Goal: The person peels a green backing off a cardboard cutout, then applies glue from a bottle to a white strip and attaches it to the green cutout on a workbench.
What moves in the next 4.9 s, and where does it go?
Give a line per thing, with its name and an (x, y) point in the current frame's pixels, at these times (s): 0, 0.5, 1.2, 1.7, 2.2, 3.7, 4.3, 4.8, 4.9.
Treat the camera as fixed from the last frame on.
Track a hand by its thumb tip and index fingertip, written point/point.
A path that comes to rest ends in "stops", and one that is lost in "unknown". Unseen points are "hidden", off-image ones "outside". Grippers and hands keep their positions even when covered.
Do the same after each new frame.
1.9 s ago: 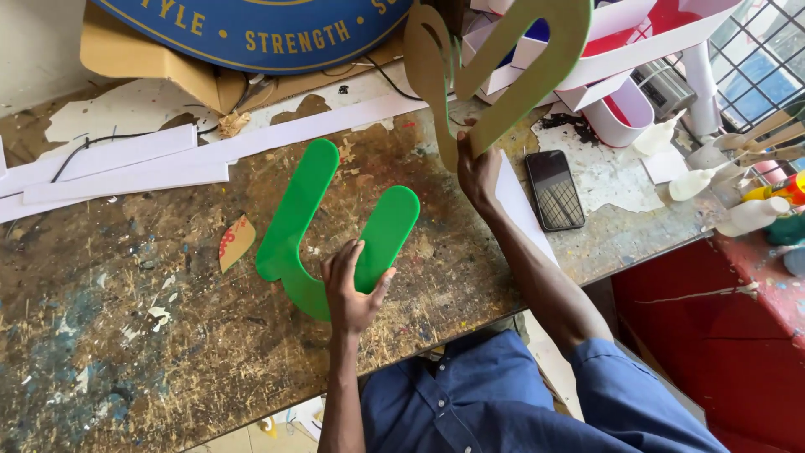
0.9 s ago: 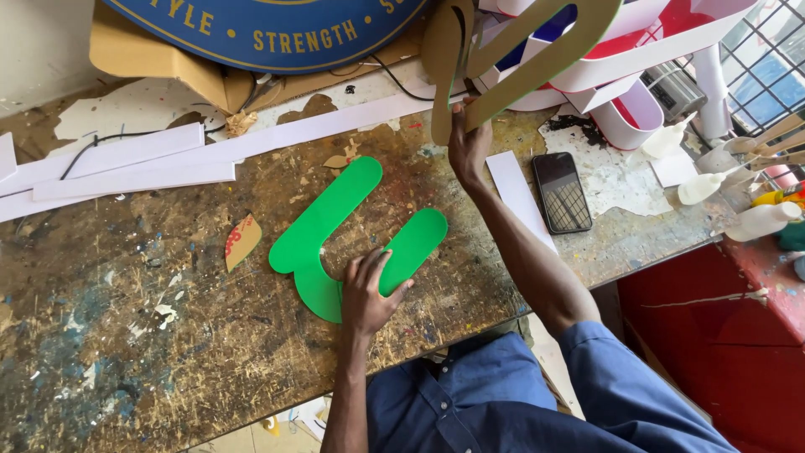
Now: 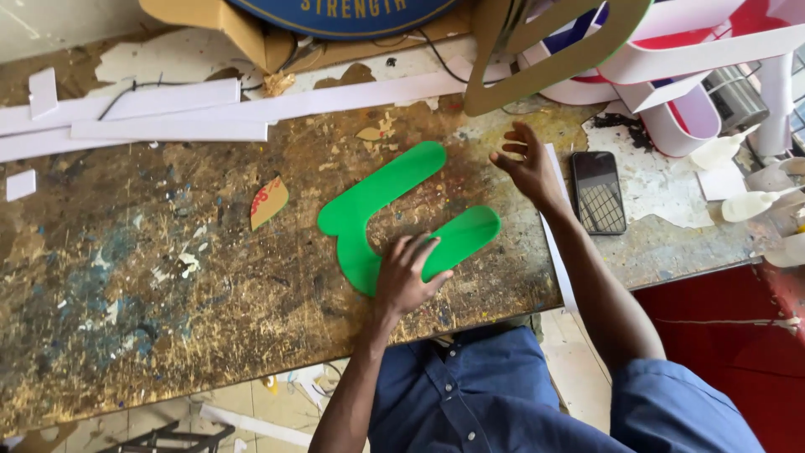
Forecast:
green U-shaped letter cutout: (360, 262) (395, 265) (396, 255) (396, 255) (396, 255) (368, 221) (373, 224) (378, 223) (371, 224)
long white strip: (283, 107) (283, 107) (283, 107) (250, 117) (239, 125) (221, 129) stops
left hand: (451, 270)/(438, 234) (387, 226)/(364, 204) (373, 142)/(368, 123) (388, 134)/(376, 105) (363, 133)/(356, 105) (319, 225)/(320, 219) (314, 221)/(319, 215) (319, 225)/(328, 224) (321, 231)/(330, 229)
right hand: (486, 156)/(513, 128) (469, 227)/(463, 211) (423, 103)/(418, 76) (396, 129)/(391, 110) (435, 135)/(426, 100) (468, 132)/(481, 114) (465, 134)/(479, 113) (465, 133)/(484, 110) (469, 132)/(485, 111)

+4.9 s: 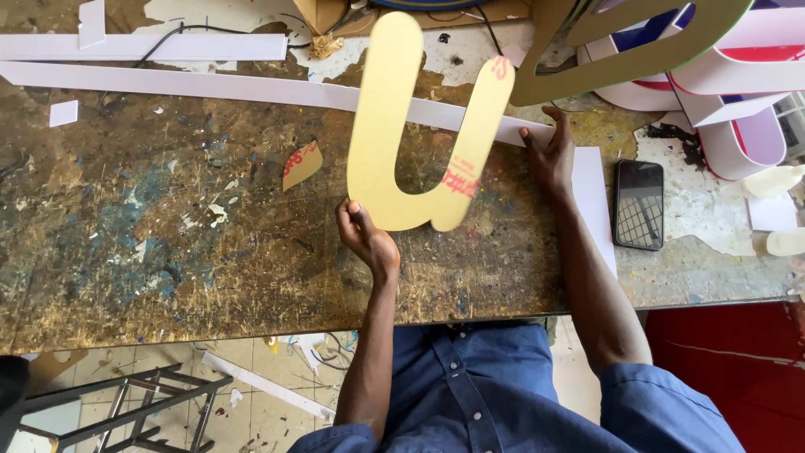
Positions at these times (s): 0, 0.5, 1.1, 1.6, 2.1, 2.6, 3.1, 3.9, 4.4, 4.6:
green U-shaped letter cutout: (409, 208) (440, 252) (454, 265) (430, 252) (418, 242) (403, 239) (402, 234) (399, 229) (400, 228) (393, 224)
long white strip: (277, 91) (296, 100) (281, 144) (279, 164) (284, 162) (273, 178) (270, 178) (271, 174) (265, 177) (263, 168)
left hand: (359, 208)/(368, 207) (469, 298)/(475, 290) (470, 215)/(486, 178) (437, 191)/(434, 191) (443, 174)/(438, 175) (427, 171)/(434, 165) (439, 167)/(441, 167) (441, 171)/(441, 167) (438, 170)/(437, 168) (432, 164)/(443, 159)
right hand: (524, 128)/(545, 108) (551, 125)/(548, 121) (493, 203)/(485, 173) (473, 273)/(472, 240) (455, 267)/(458, 239) (449, 259)/(448, 238) (455, 218)/(455, 185) (455, 212)/(458, 181) (472, 273)/(458, 228) (449, 268)/(447, 232)

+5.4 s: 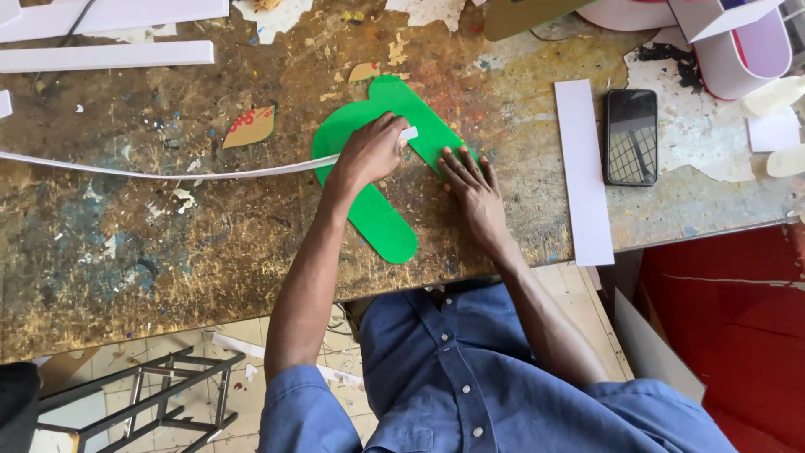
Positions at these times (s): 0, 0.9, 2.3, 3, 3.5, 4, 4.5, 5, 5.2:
green U-shaped letter cutout: (384, 113) (403, 111) (487, 134) (488, 111) (484, 105) (484, 105) (482, 141) (478, 152) (475, 156)
long white strip: (182, 176) (198, 175) (236, 160) (308, 177) (334, 166) (289, 169) (237, 193) (265, 193) (266, 203)
small white glue bottle: (786, 162) (786, 162) (786, 162) (786, 162) (785, 157) (469, 187) (459, 182) stops
left hand: (391, 148)/(406, 135) (385, 144)/(393, 136) (413, 181)/(414, 156) (434, 188)/(436, 184) (462, 170)/(455, 164) (436, 173)/(437, 173) (411, 193)/(405, 186) (399, 186)/(404, 182) (391, 190)/(400, 183)
right hand: (444, 186)/(438, 161) (457, 232)/(447, 209) (451, 195)/(462, 160) (485, 192)/(483, 177) (767, 146)/outside (468, 195)/(470, 175) (442, 191)/(440, 173) (440, 194)/(440, 179) (442, 188)/(440, 174)

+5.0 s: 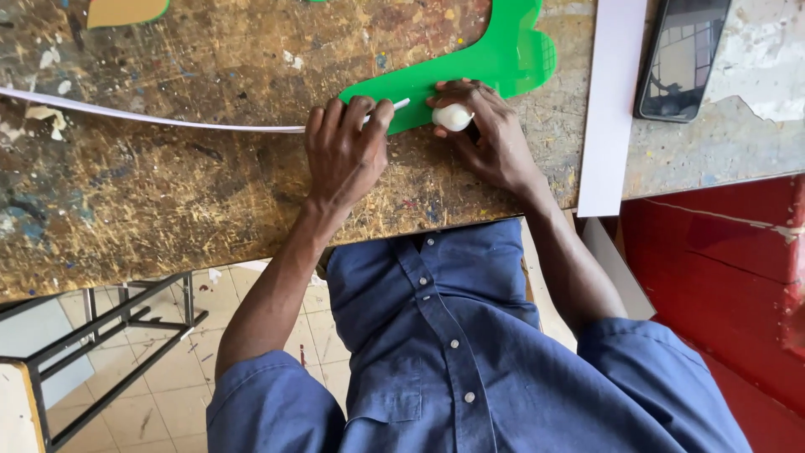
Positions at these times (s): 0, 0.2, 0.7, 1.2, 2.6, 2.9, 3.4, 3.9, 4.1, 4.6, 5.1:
green U-shaped letter cutout: (484, 57) (480, 64) (483, 66) (482, 66) (497, 39) stops
long white strip: (176, 123) (181, 138) (194, 142) (196, 134) (196, 130) (195, 131) (198, 132) (191, 124) (197, 115) (209, 102) (206, 100)
small white glue bottle: (452, 117) (456, 114) (455, 114) (455, 113) (455, 113) (455, 113) (541, 78) (474, 64) (476, 71) (470, 89) (467, 95)
left hand: (377, 109)/(384, 106) (365, 114)/(378, 109) (384, 130)/(390, 108) (392, 134)/(397, 121) (391, 132)/(397, 122) (394, 132)/(396, 122) (390, 132)/(393, 122) (398, 139)/(395, 123) (398, 143)/(394, 129) (399, 143)/(398, 137) (395, 144)/(399, 137)
right hand: (435, 129)/(436, 107) (437, 121)/(437, 99) (440, 119)/(441, 99) (438, 119)/(439, 101) (438, 117)/(437, 100) (438, 117)/(439, 96) (531, 86)/(555, 68) (473, 46)/(475, 59) (468, 50)/(471, 60) (455, 64)/(460, 69) (449, 75)/(455, 73)

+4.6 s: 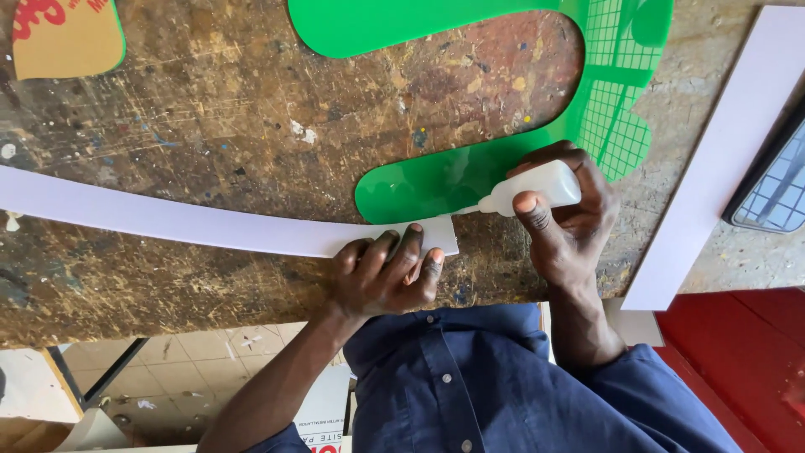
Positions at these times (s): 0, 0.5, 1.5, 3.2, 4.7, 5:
long white strip: (201, 223) (198, 224) (212, 227) (200, 265) (227, 258) (221, 266)
small white glue bottle: (531, 190) (526, 195) (553, 194) (704, 66) hidden hidden
left hand: (435, 253)/(437, 259) (431, 254)/(437, 257) (430, 249)/(438, 253) (420, 225)/(427, 238) (406, 206)/(425, 224) (420, 210)/(428, 227)
right hand: (523, 201)/(524, 177) (513, 210)/(517, 179) (542, 203)/(547, 180) (726, 54)/(793, 15) (492, 236)/(475, 228) (490, 238)/(475, 226)

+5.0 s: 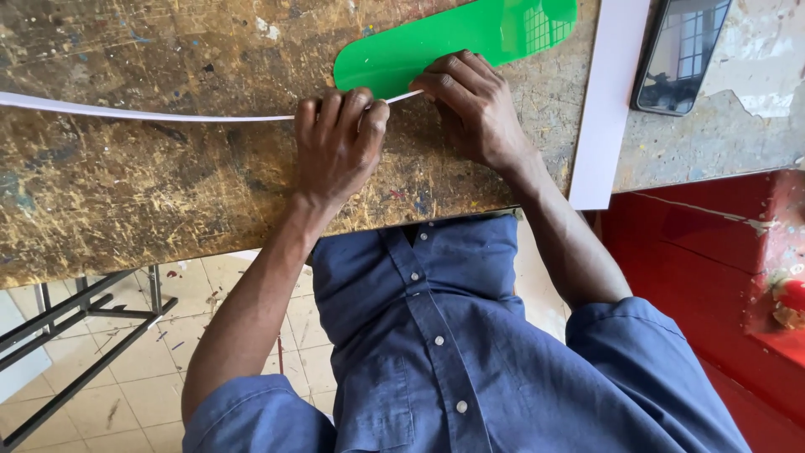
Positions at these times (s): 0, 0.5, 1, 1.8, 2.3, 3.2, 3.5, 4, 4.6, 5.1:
long white strip: (182, 117) (174, 117) (156, 119) (151, 122) (158, 120) (186, 107) (191, 106) (212, 111) (213, 108) (209, 95)
small white glue bottle: hidden hidden outside outside outside outside outside outside (425, 6) outside
left hand: (371, 102)/(378, 106) (373, 103)/(359, 105) (369, 104)/(367, 117) (365, 106)/(364, 117) (366, 104)/(364, 118) (372, 122)/(375, 118) (374, 117)/(375, 116) (378, 123)/(378, 119) (378, 125)/(377, 122) (372, 119)/(370, 108)
right hand: (427, 87)/(415, 85) (428, 87)/(414, 82) (428, 91)/(411, 85) outside outside outside outside (411, 5)/(420, 4) (410, 20)/(420, 13) (424, 3)/outside

